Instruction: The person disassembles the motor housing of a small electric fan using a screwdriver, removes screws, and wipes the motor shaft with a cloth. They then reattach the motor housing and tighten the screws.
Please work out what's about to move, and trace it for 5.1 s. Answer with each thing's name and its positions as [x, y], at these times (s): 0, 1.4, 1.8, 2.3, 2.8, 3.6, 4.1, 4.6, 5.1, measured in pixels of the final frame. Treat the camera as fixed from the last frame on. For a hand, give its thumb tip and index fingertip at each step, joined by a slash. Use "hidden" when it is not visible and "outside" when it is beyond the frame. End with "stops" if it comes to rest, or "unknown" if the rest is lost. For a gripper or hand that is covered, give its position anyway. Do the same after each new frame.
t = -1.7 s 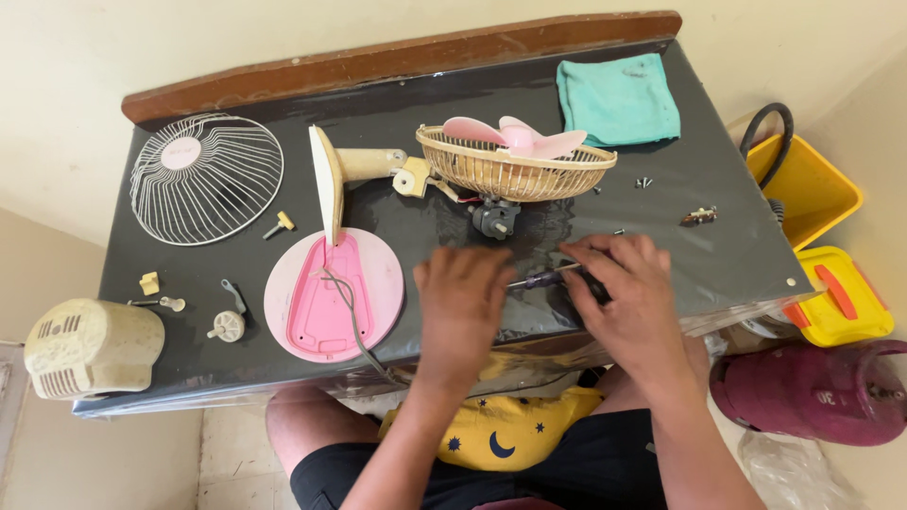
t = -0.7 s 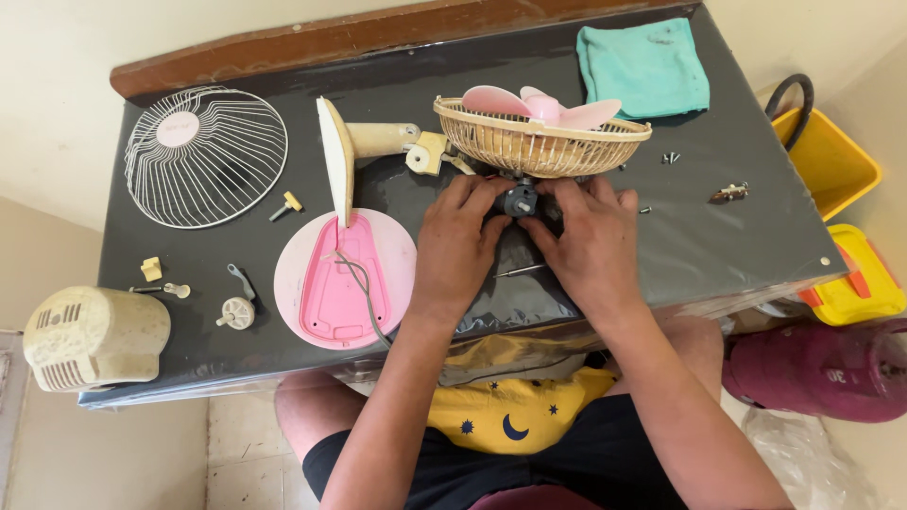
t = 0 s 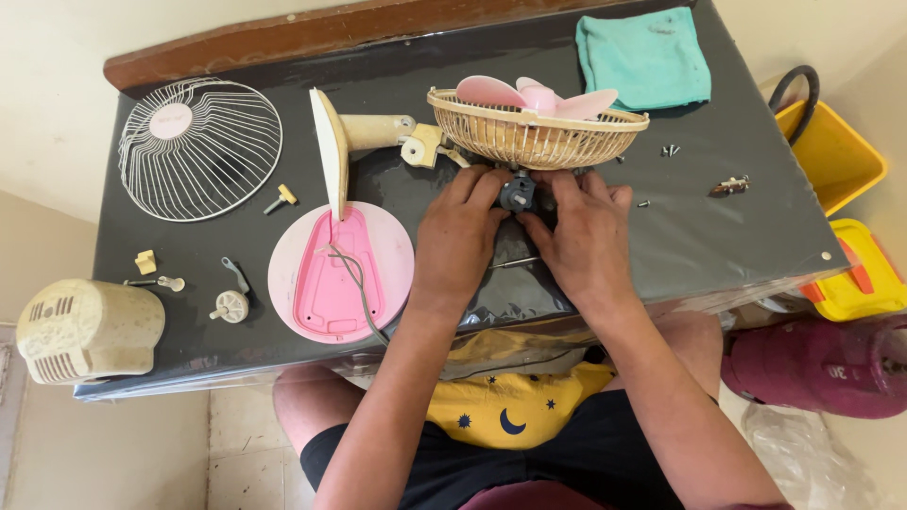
fan head with cream grille and pink blades: [536, 130] [491, 31] [487, 40] [492, 55] [513, 88] [526, 119] [535, 119] stops
gray gearbox cover: [517, 194] [502, 118] [503, 128] [504, 138] [509, 162] [516, 184] [520, 202] [518, 241] [526, 278]
left hand: [504, 214]/[507, 176] [500, 142]/[482, 105] [495, 153]/[483, 114] [494, 162]/[485, 117] [492, 177]/[490, 147] [493, 193]/[498, 167] [496, 220]/[500, 183] [505, 256]/[490, 216] [528, 284]/[523, 254]
right hand: [525, 218]/[537, 177] [518, 151]/[527, 90] [520, 159]/[527, 100] [524, 169]/[533, 110] [530, 191]/[536, 135] [533, 211]/[544, 163] [539, 231]/[546, 177] [533, 279]/[539, 218] [538, 277]/[547, 255]

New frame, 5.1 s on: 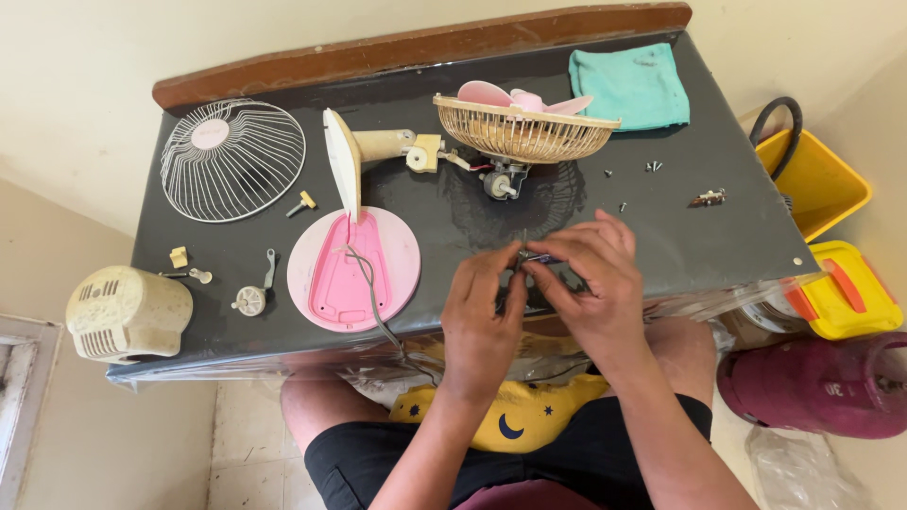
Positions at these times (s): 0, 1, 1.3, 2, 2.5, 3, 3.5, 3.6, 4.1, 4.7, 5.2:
gray gearbox cover: [516, 266] [527, 277] [525, 277] [525, 277] [525, 278] [506, 274] [480, 259] [479, 257] [486, 265] stops
small silver screw: hidden [530, 270] [528, 268] [528, 268] [529, 271] [506, 261] [484, 250] [482, 249] [491, 259] stops
left hand: [518, 272]/[513, 243] [526, 283]/[529, 250] [523, 283]/[528, 250] [521, 284]/[528, 251] [512, 288]/[525, 256] [506, 285]/[506, 250] [488, 274]/[481, 237] [488, 272]/[476, 236] [499, 282]/[487, 245] stops
right hand: [527, 267]/[534, 245] [542, 273]/[542, 260] [538, 273]/[539, 260] [534, 281]/[537, 263] [537, 283]/[537, 262] [538, 276]/[542, 241] [555, 271]/[551, 253] [560, 265]/[556, 251] [574, 261]/[567, 244] stops

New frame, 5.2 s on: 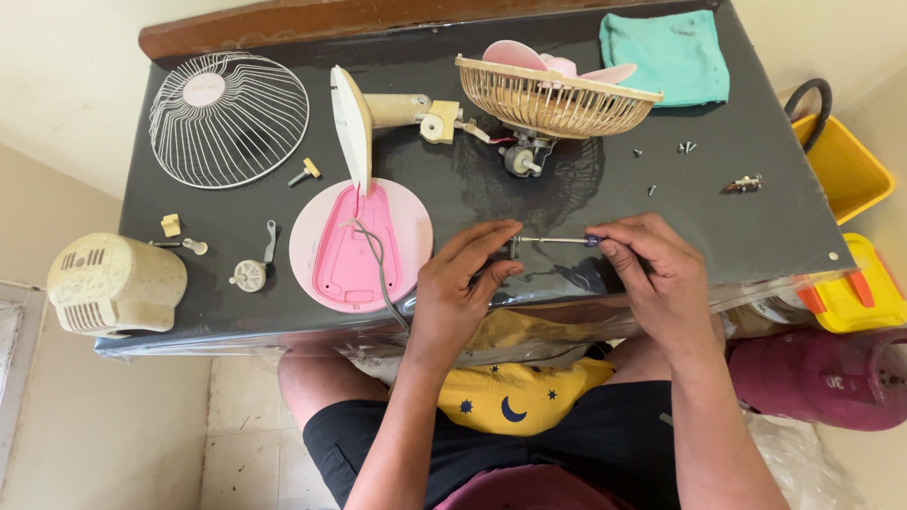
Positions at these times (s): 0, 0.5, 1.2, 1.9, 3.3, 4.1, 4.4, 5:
purple-handled screwdriver: [580, 241] [579, 241] [586, 243] [587, 227] [580, 225] stops
left hand: [517, 264]/[514, 224] [518, 263]/[513, 218] [514, 261]/[513, 220] [514, 261]/[508, 220] [514, 257]/[493, 233] stops
right hand: [599, 243]/[591, 226] [598, 250]/[594, 226] [601, 256]/[611, 229] [635, 228]/[637, 210] [636, 221]/[648, 200] [637, 225]/[647, 199] [638, 223]/[643, 202] [641, 221]/[650, 197]

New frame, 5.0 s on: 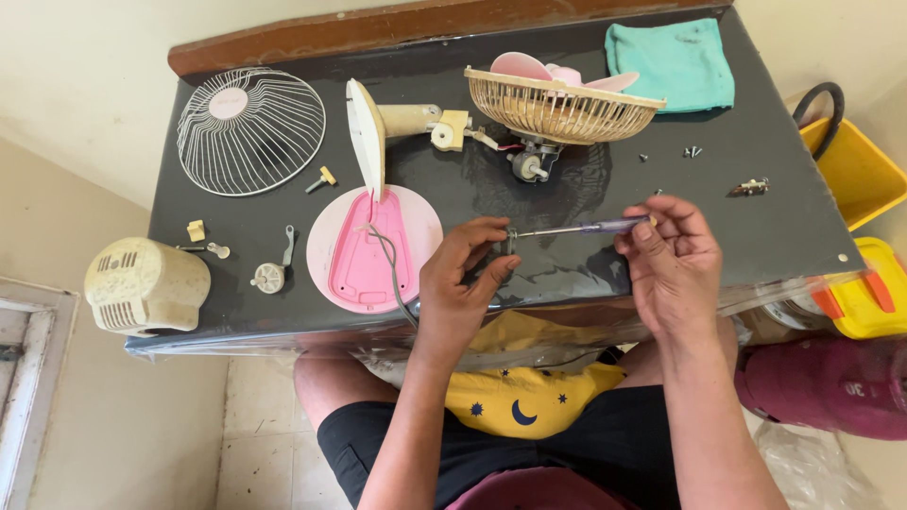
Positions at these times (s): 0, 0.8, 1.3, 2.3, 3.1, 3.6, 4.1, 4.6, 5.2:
purple-handled screwdriver: [584, 228] [581, 231] [583, 228] [576, 226] [586, 235] [584, 235] [578, 232] [573, 230] [542, 227]
right hand: [646, 226]/[655, 203] [646, 225]/[656, 203] [645, 230]/[660, 204] [638, 230]/[641, 210] [632, 246]/[633, 226] [620, 248]/[620, 214] [609, 245]/[603, 217] [589, 241]/[586, 219] [551, 257]/[551, 234]

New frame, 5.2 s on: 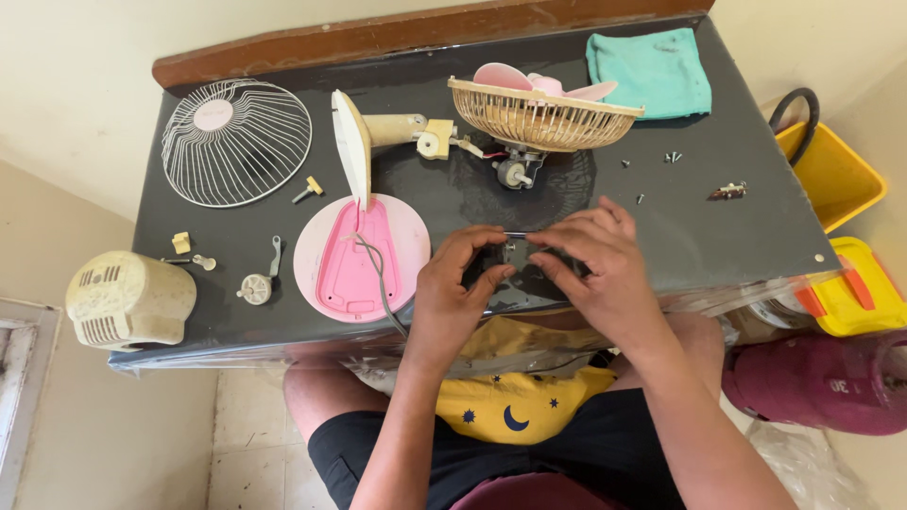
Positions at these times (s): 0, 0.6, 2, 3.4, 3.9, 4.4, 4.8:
gray gearbox cover: [496, 256] [508, 257] [504, 260] [535, 258] [521, 259] stops
small silver screw: [510, 246] [516, 250] [511, 252] [564, 249] [663, 213] [653, 209] [654, 203]
left hand: [509, 269]/[496, 239] [514, 271]/[503, 239] [509, 276]/[500, 242] [527, 267]/[525, 233] [637, 254]/[635, 211] [648, 240]/[634, 196] [638, 241]/[633, 202]
right hand: [535, 262]/[534, 240] [519, 258]/[524, 241] [513, 261]/[516, 243] [565, 259]/[571, 245] [662, 227]/[671, 214] [655, 211]/[661, 203] [657, 209]/[663, 197]

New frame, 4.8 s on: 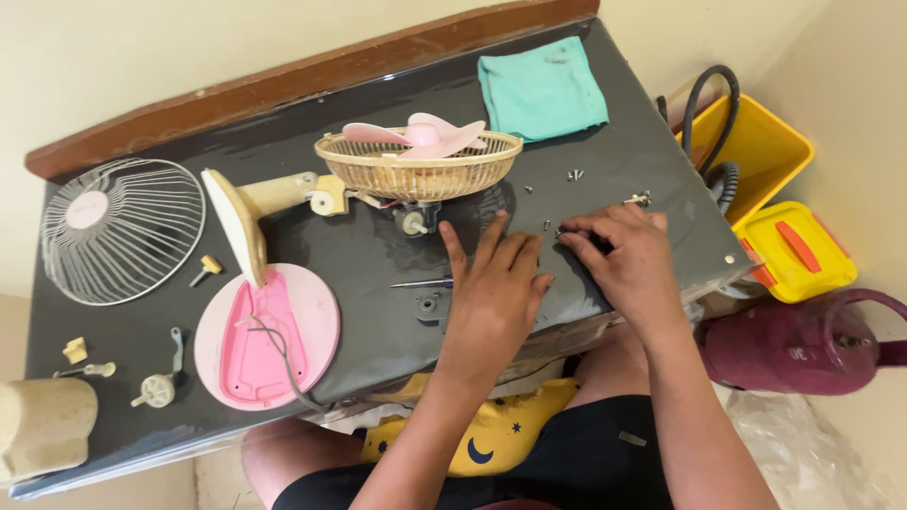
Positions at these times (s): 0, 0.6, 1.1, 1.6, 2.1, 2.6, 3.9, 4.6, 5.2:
fan head with cream grille and pink blades: [418, 163] [418, 163] [418, 163] [418, 163] [421, 174] [415, 181] stops
cream plastic gear: [412, 222] [412, 222] [416, 226] [415, 227] [420, 231] [434, 237] [438, 244] [428, 242] [391, 230]
white plastic gear shaft: [422, 228] [422, 228] [425, 233] [422, 234] [430, 238] [443, 237] [454, 244] [460, 234] [470, 220]
left hand: [546, 280]/[535, 241] [393, 265]/[380, 230] [398, 250]/[393, 217] [406, 247]/[394, 217] [409, 249]/[395, 218] [414, 258]/[399, 234] [417, 260]/[410, 249] [427, 270]/[415, 235] [393, 252]/[373, 223]
right hand: [565, 240]/[568, 227] [495, 263]/[492, 240] [423, 249]/[428, 231] [420, 245]/[423, 234] [431, 249]/[431, 236] [457, 241]/[458, 231] [442, 266]/[435, 233] [464, 245]/[465, 227] [476, 236]/[483, 217]

